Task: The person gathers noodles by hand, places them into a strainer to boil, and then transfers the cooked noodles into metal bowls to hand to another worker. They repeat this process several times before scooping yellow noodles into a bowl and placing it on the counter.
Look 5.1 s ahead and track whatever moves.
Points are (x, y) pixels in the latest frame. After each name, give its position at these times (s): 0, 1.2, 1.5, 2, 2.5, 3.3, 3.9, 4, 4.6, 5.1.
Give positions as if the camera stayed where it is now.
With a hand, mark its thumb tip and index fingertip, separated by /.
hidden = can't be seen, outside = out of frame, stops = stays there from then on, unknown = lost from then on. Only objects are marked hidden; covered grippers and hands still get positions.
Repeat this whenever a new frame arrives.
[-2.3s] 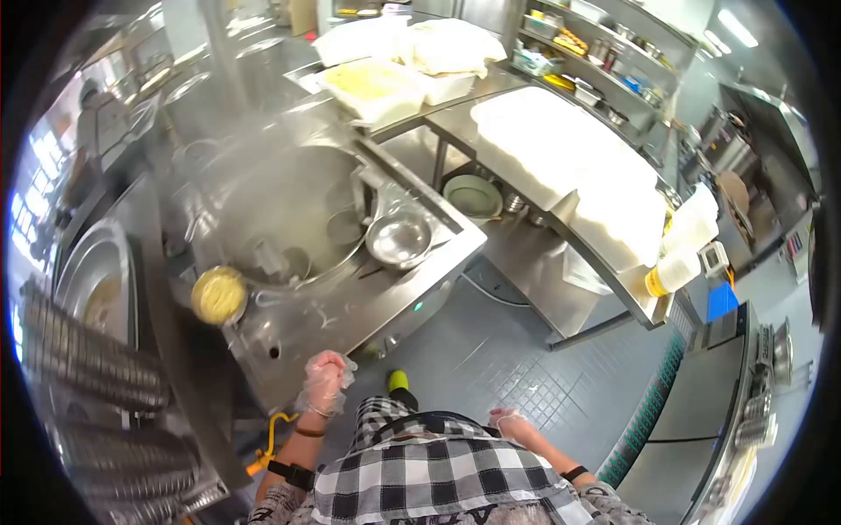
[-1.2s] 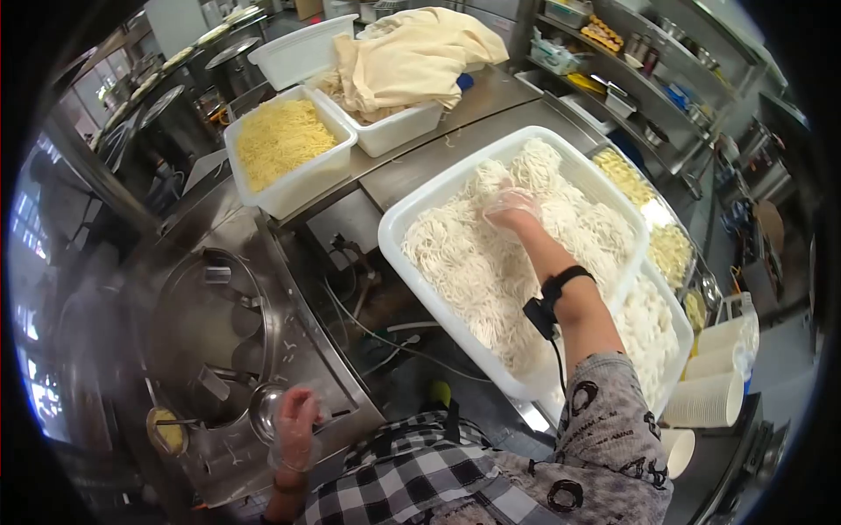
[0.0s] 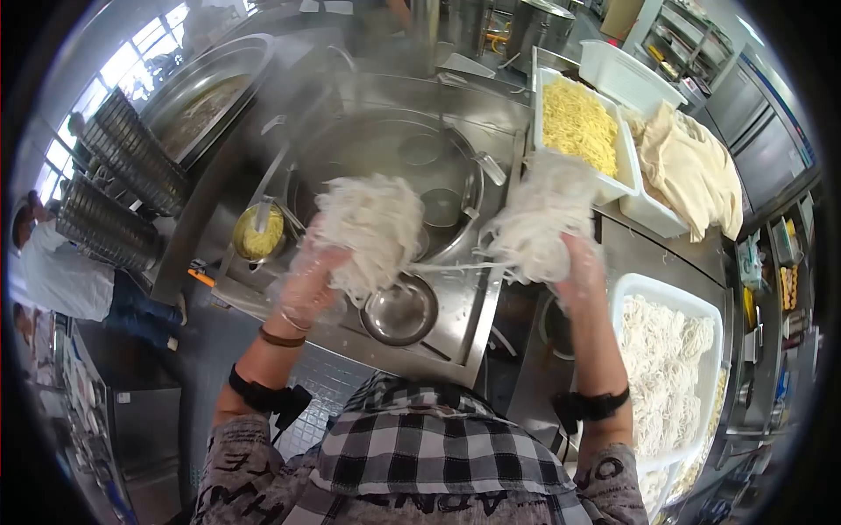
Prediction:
bunch of white noodles: hidden hidden (683, 392) (677, 385) (687, 325) (366, 140) hidden hidden hidden hidden
bunch of white noodles: hidden hidden hidden hidden (688, 415) (746, 366) (633, 192) (526, 138) (427, 135) hidden
left hand: (342, 247)/(343, 216) (516, 284)/(524, 281) (611, 357)/(625, 355) (678, 362)/(672, 362) (690, 300)/(698, 294) (344, 130)/(343, 115) (478, 204)/(498, 185) (425, 165)/(474, 169) (299, 134)/(303, 131) (281, 125)/(283, 112)
right hand: (559, 228)/(552, 213) (642, 370)/(656, 358) (673, 387)/(684, 381) (673, 393)/(692, 377) (691, 409)/(692, 410) (770, 393)/(769, 378) (701, 188)/(673, 150) (604, 126)/(570, 97) (445, 120)/(432, 118) (452, 136)/(454, 138)

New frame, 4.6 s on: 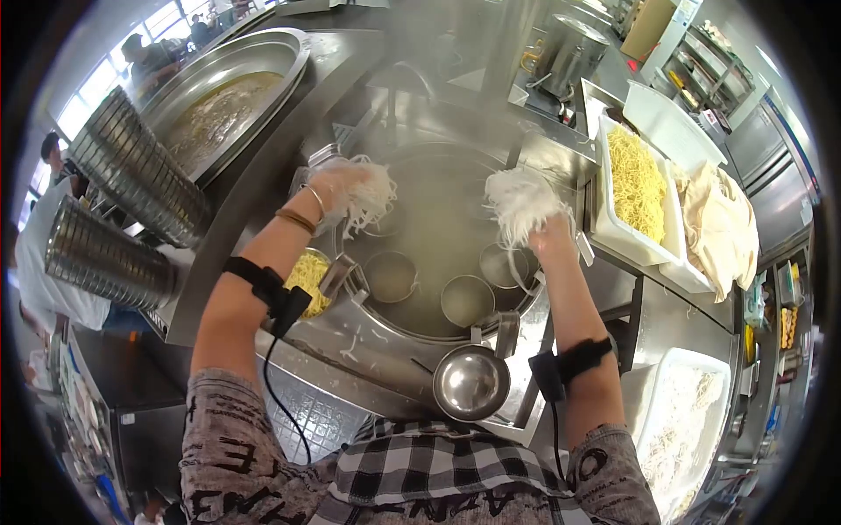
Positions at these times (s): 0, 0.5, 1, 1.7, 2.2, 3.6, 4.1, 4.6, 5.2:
metal bowl: (470, 382) (470, 382) (470, 382) (470, 382) (470, 382) (470, 382) (470, 382) (474, 381) (424, 426)
metal noodle strainer basket: (468, 301) (468, 301) (468, 301) (457, 302) (466, 298) hidden (475, 315) (484, 326) (478, 315)
metal noodle strainer basket: (390, 277) (390, 277) (390, 277) (411, 275) (401, 271) (406, 305) (417, 302) (403, 294) (403, 294)
left hand: (369, 180)/(372, 174) (372, 186)/(370, 164) (360, 252)/(364, 228) (393, 259)/(392, 258) (366, 253)/(370, 251) (349, 347)/(356, 347) (404, 307)/(408, 294) (452, 394)/(443, 372) (400, 452)/(396, 420)
right hand: (545, 192)/(527, 183) (575, 235)/(564, 225) (524, 357)/(534, 314) (487, 303)/(492, 297) (503, 299)/(513, 295) (437, 295)/(437, 280) (492, 357)/(488, 341) (527, 335)/(525, 320) (491, 396)/(484, 399)

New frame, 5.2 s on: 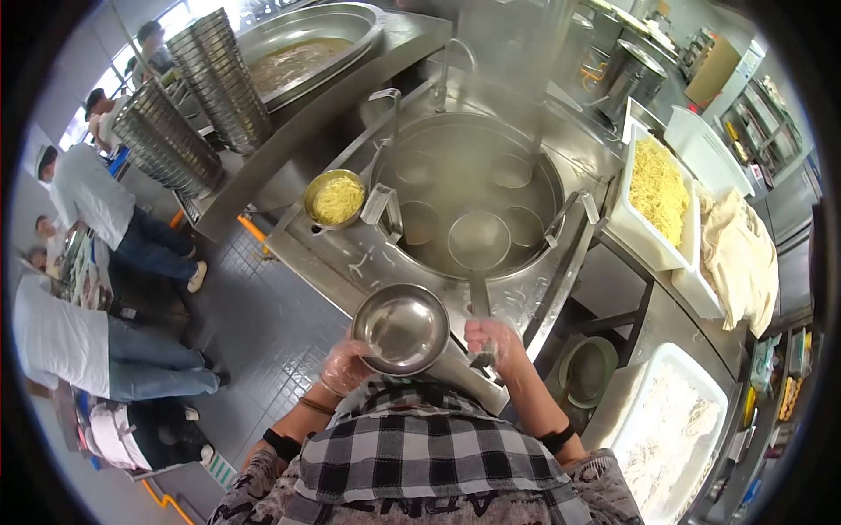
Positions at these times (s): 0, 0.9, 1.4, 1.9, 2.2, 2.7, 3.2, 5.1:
metal bowl: (401, 329) (382, 361) (378, 351) (440, 288) (435, 280) (385, 288) (231, 342) (95, 301)
metal noodle strainer basket: (478, 240) (476, 241) (478, 245) (478, 170) (459, 146) (505, 74) (461, 246) (461, 246)
left hand: (370, 348)/(378, 322) (363, 369)/(358, 343) (364, 359)/(357, 333) (426, 291)/(393, 262) (408, 294)/(398, 264) (370, 308)/(363, 276) (231, 360)/(227, 332) (155, 309)/(153, 308)
right hand: (474, 326)/(468, 328) (465, 353)/(456, 359) (479, 380)/(480, 361) (492, 344)/(496, 322) (505, 318)/(510, 291) (494, 311)/(473, 296) (331, 305)/(342, 283) (166, 281)/(170, 278)

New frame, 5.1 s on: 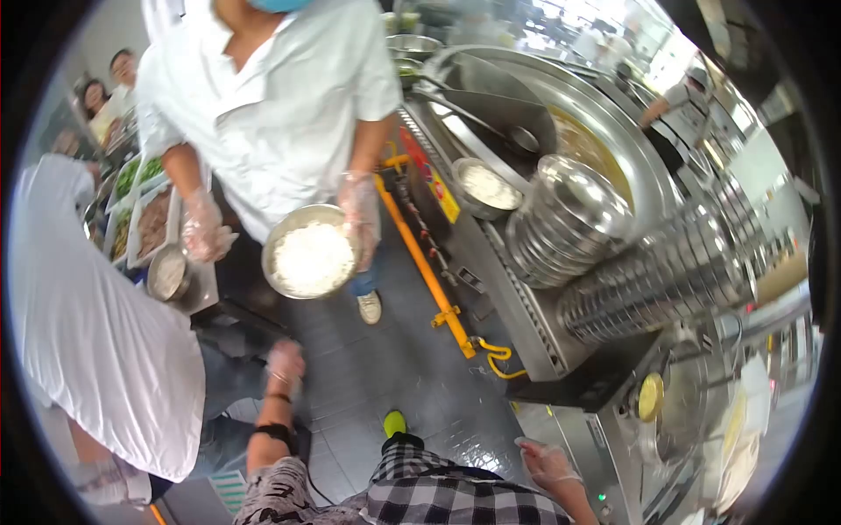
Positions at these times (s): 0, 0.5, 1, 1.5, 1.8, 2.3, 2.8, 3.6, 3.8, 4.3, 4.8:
bunch of white noodles: hidden hidden hidden hidden hidden hidden outside hidden hidden (697, 435) hidden
bunch of white noodles: hidden hidden hidden hidden hidden outside outside hidden hidden (727, 466) (685, 443)
left hand: (297, 355)/(294, 351) (503, 455)/(502, 444) (623, 499)/(622, 498) (653, 504)/(655, 507) (658, 516)/(657, 519) outside outside unknown
right hand: (529, 454)/(523, 444) outside outside outside unknown

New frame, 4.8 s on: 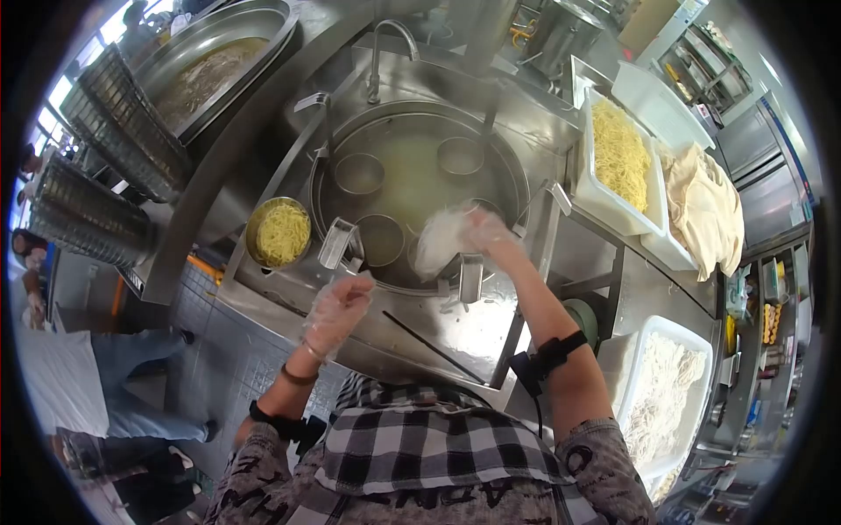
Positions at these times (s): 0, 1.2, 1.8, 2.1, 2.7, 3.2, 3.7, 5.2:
metal noodle strainer basket: (434, 256) (470, 227) (478, 224) stops
metal noodle strainer basket: (378, 240) (378, 240) (376, 238) (377, 241) (379, 240) (391, 254) (437, 251) (408, 249)
left hand: (365, 302)/(369, 288) (322, 289)/(322, 280) (350, 227)/(337, 242) (348, 230)/(335, 242) (364, 230)/(343, 234) (384, 371)/(370, 363) (84, 265)/(88, 266) (249, 335)/(260, 333)
right hand: (471, 232)/(467, 213) (452, 259)/(458, 250) (474, 221)/(476, 216) (458, 222)/(457, 221) (509, 182)/(510, 175) (396, 314)/(378, 328) (430, 334)/(419, 332) (386, 347)/(387, 349)

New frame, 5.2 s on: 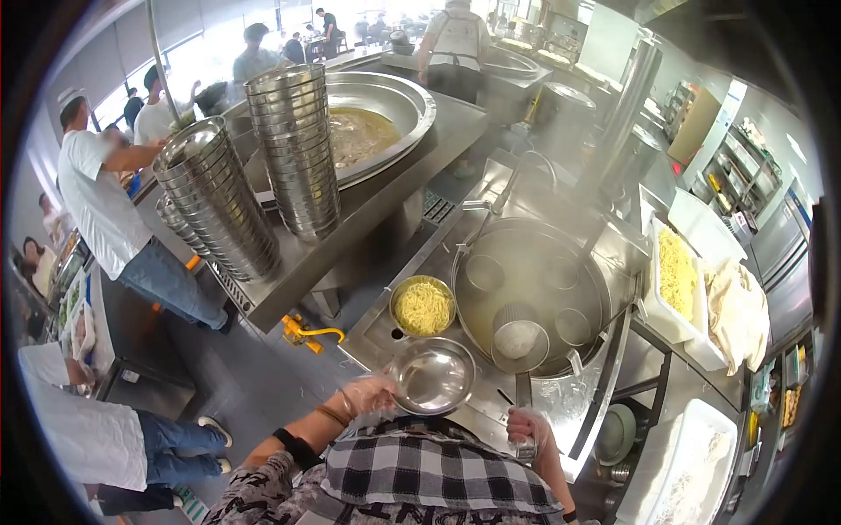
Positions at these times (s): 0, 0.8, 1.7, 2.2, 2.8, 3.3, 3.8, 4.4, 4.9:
metal bowl: (432, 375) (494, 355) (186, 357) (126, 355) (89, 352) stops
metal bowl of white noodles: hidden hidden (181, 221) (181, 221) (181, 221) hidden hidden (184, 219) (161, 299)
metal noodle strainer basket: (520, 341) (523, 260) hidden hidden hidden hidden hidden hidden hidden
left hand: (400, 385)/(406, 386) (464, 362)/(466, 343) (188, 382)/(178, 367) unknown
right hand: (519, 409)/(518, 412) (538, 386)/(538, 384) (490, 348)/(487, 349) unknown

